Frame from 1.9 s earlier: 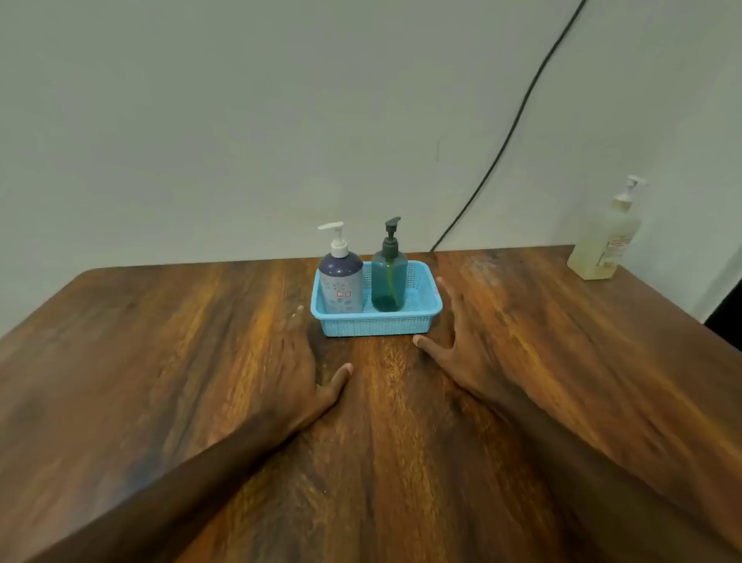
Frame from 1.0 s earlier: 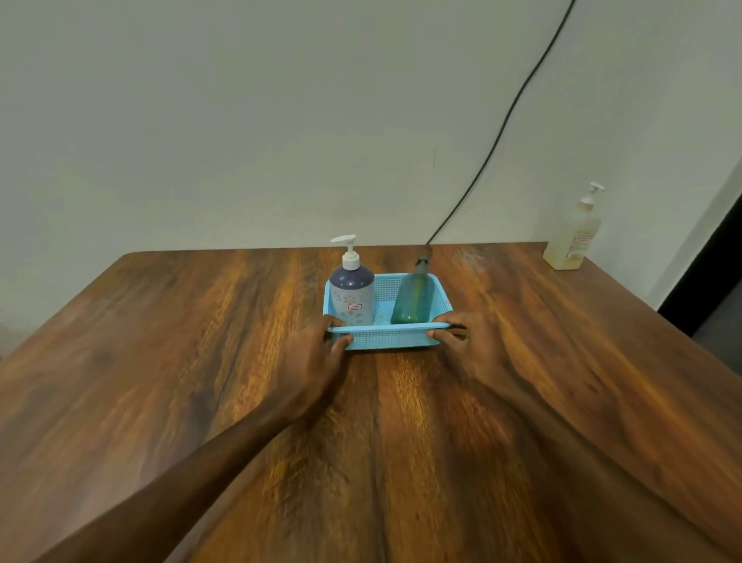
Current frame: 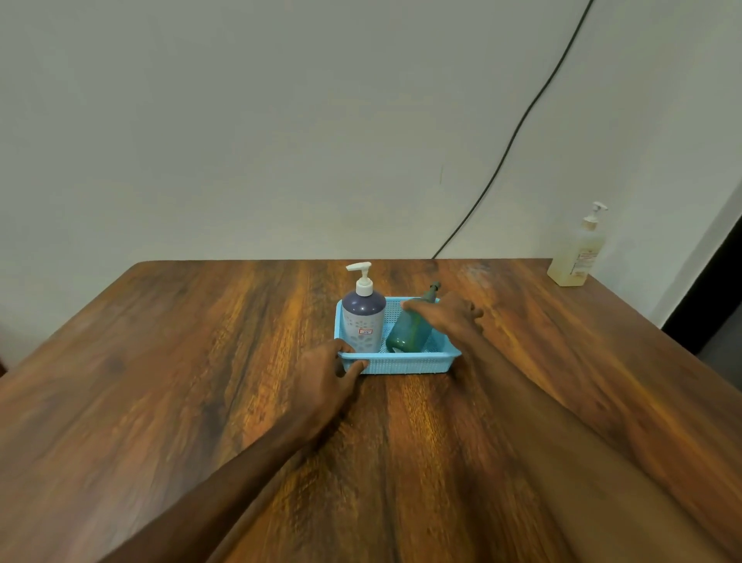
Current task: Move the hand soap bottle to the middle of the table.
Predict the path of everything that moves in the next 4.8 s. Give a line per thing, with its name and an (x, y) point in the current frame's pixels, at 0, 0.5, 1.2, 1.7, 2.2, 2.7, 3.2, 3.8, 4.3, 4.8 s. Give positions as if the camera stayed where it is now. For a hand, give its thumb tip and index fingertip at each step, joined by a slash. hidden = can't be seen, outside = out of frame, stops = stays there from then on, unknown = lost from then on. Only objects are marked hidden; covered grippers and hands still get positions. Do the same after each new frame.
green translucent bottle: (412, 327) (420, 317) stops
dark green pump with yellow tube: (432, 291) (420, 274) (426, 275) stops
large clear hand soap bottle: (576, 257) (576, 257) (576, 257) (576, 257) (576, 257) (576, 257) (577, 255) (584, 295) (582, 394) (587, 418)
white pump with dip tube: (594, 216) (594, 216) (594, 216) (594, 216) (594, 216) (594, 216) (594, 216) (610, 243) (613, 330) (624, 357)
left hand: (365, 361)/(356, 351) (366, 360)/(356, 348) (371, 378)/(353, 340) (386, 384)/(362, 343) (539, 386)/(532, 376) (563, 351)/(533, 331) (558, 352)/(532, 330) (557, 352)/(541, 333) (533, 427)/(524, 414) (560, 463)/(552, 422)
right hand: (404, 304)/(434, 307) (401, 310)/(430, 296) (419, 317)/(451, 297) (447, 346)/(463, 334) (548, 339)/(562, 337) (562, 284)/(585, 275) (557, 256)/(591, 254) (559, 301)/(599, 286) (556, 403)/(617, 377) (554, 435)/(617, 406)

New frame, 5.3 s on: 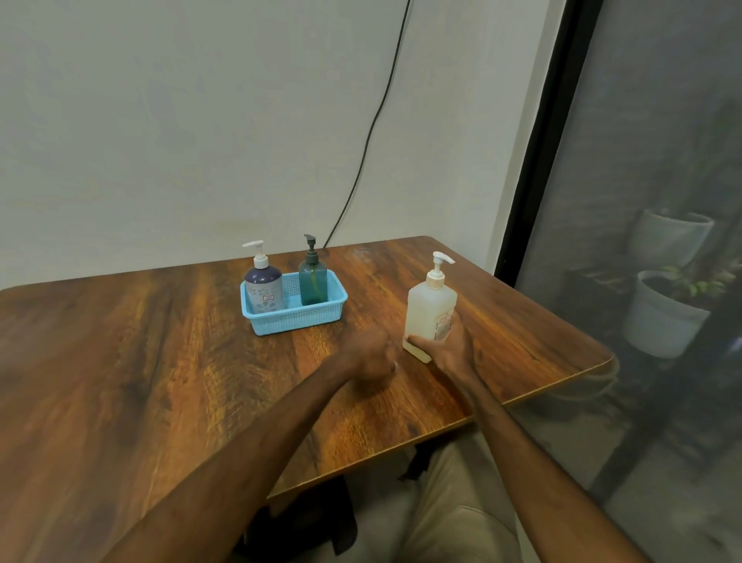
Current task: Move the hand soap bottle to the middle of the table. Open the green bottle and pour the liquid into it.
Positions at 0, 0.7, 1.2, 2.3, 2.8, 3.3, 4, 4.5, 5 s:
green translucent bottle: (313, 282) (313, 282) (313, 282) (309, 286) (326, 294) (344, 339) (342, 341) stops
dark green pump with yellow tube: (312, 250) (312, 250) (312, 250) (304, 250) (322, 247) (339, 288) (330, 289) (328, 283) (320, 286)
large clear hand soap bottle: (429, 319) (424, 309) (424, 307) (420, 302) stops
left hand: (396, 363)/(392, 348) (381, 375)/(372, 351) (360, 370)/(355, 362) (274, 313)/(248, 296) (297, 297)/(269, 277) (345, 311)/(348, 298) (362, 295)/(329, 303) (326, 318)/(329, 305) (350, 350)/(339, 304)
right hand: (407, 337)/(443, 310) (403, 321)/(440, 299) (408, 307)/(456, 283) (296, 278)/(314, 261) (313, 290)/(333, 264) (329, 335)/(344, 304) (324, 342)/(343, 313) (323, 340)/(346, 307) (341, 333)/(348, 294)

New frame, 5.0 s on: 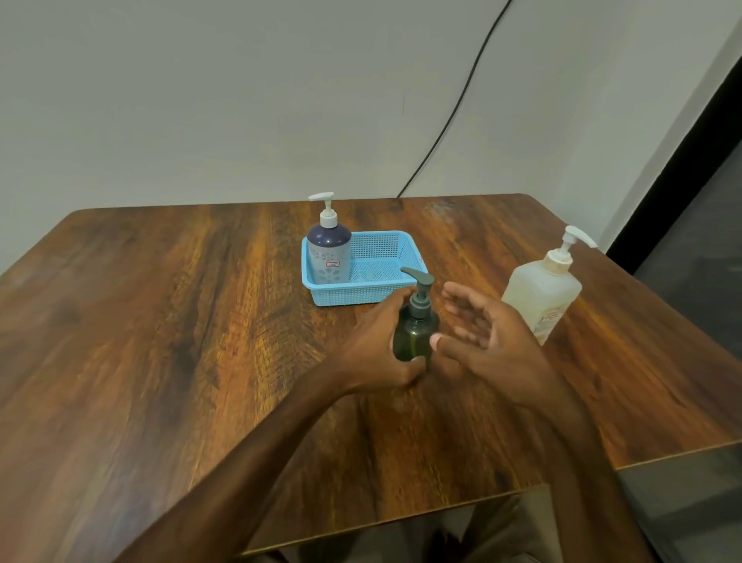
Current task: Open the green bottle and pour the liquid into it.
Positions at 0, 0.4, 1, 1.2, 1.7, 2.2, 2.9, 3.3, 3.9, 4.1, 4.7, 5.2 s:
dark green pump with yellow tube: (421, 293) (421, 290) (423, 293) (454, 242) (472, 247) (448, 304) (452, 306) stops
large clear hand soap bottle: (538, 301) (538, 301) (538, 301) (538, 301) (538, 301) (538, 301) (538, 301) (532, 319) stops
white pump with dip tube: (562, 252) (562, 252) (562, 252) (562, 252) (562, 252) (562, 252) (562, 252) (553, 259) (547, 262) (549, 263) (546, 262) (553, 260)
left hand: (435, 360)/(425, 293) (434, 346)/(423, 294) (434, 349)/(424, 300) (436, 350)/(425, 300) (436, 351)/(424, 298) (435, 351)/(424, 297) (509, 270)/(505, 244) (556, 270)/(549, 257) (591, 270)/(549, 262) (581, 270)/(563, 287) (588, 273)/(540, 257) (549, 313)/(531, 269)
right hand: (428, 341)/(442, 283) (414, 306)/(411, 280) (411, 312)/(423, 276) (443, 256)/(450, 227) (462, 257)/(464, 252) (431, 309)/(448, 304) (520, 307)/(587, 295) (506, 314)/(546, 292) (505, 321)/(549, 297) (519, 319)/(543, 303) (501, 320)/(551, 295) (509, 319)/(555, 299)

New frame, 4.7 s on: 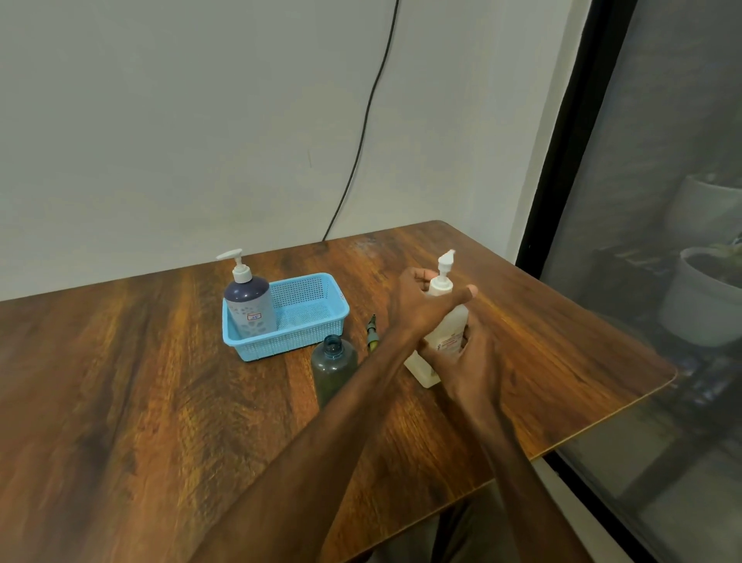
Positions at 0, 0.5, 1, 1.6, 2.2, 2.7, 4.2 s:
large clear hand soap bottle: (439, 337) (441, 336) (440, 338) (440, 339) (440, 339) (442, 335) (422, 358)
white pump with dip tube: (442, 280) (445, 277) (443, 276) (468, 210) (496, 121) (465, 313) hidden
left hand: (474, 284)/(437, 276) (446, 325)/(427, 289) (451, 333)/(426, 294) (452, 337)/(428, 294) (450, 336)/(427, 294) (449, 337)/(424, 290) (366, 374)/(324, 336)
right hand: (413, 340)/(454, 308) (420, 337)/(459, 311) (443, 286)/(452, 271) (461, 212)/(464, 201) (504, 91)/(488, 115) (457, 307)/(461, 317) (408, 359)/(450, 318)

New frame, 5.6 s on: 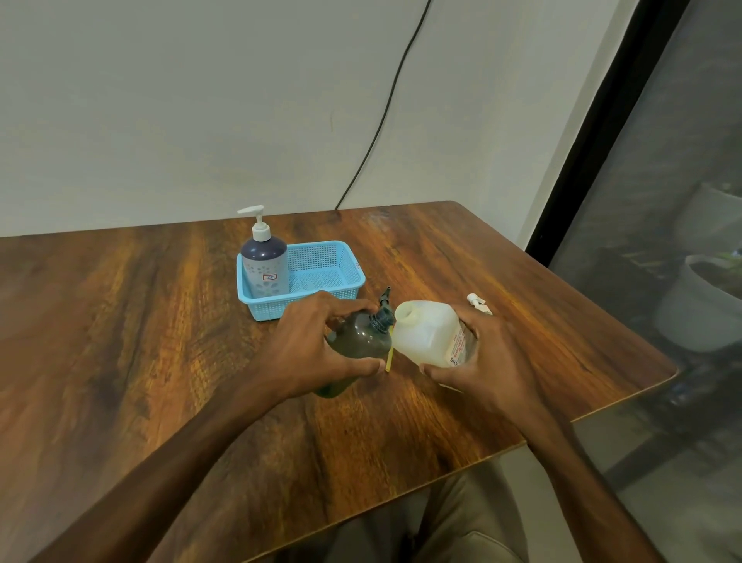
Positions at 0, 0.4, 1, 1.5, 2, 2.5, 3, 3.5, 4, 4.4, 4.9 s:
green translucent bottle: (354, 346) (356, 345) (357, 334) stops
large clear hand soap bottle: (436, 335) (434, 336) (430, 322) (430, 315) (429, 312) stops
right hand: (422, 367)/(439, 308) (424, 367)/(438, 312) (428, 354)/(438, 297) (429, 349)/(431, 284) (429, 346)/(431, 287) (428, 345)/(429, 288) (433, 343)/(434, 290) stops

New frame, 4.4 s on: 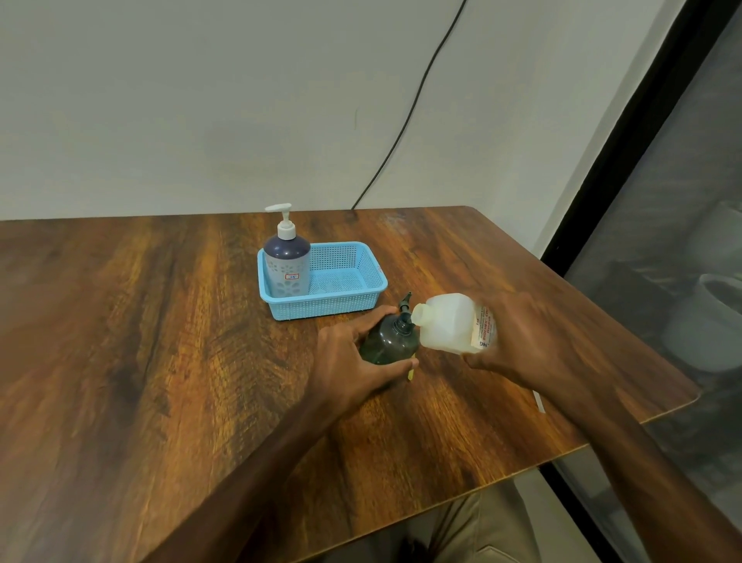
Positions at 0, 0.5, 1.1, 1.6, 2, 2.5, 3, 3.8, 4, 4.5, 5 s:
right hand: (461, 354)/(465, 297) (465, 355)/(467, 295) (464, 354)/(464, 294) (463, 350)/(464, 290) (462, 350)/(462, 288) (467, 352)/(465, 290) (469, 349)/(464, 286) (465, 349)/(456, 281) (469, 348)/(460, 282) (471, 348)/(461, 282) (466, 346)/(456, 277)

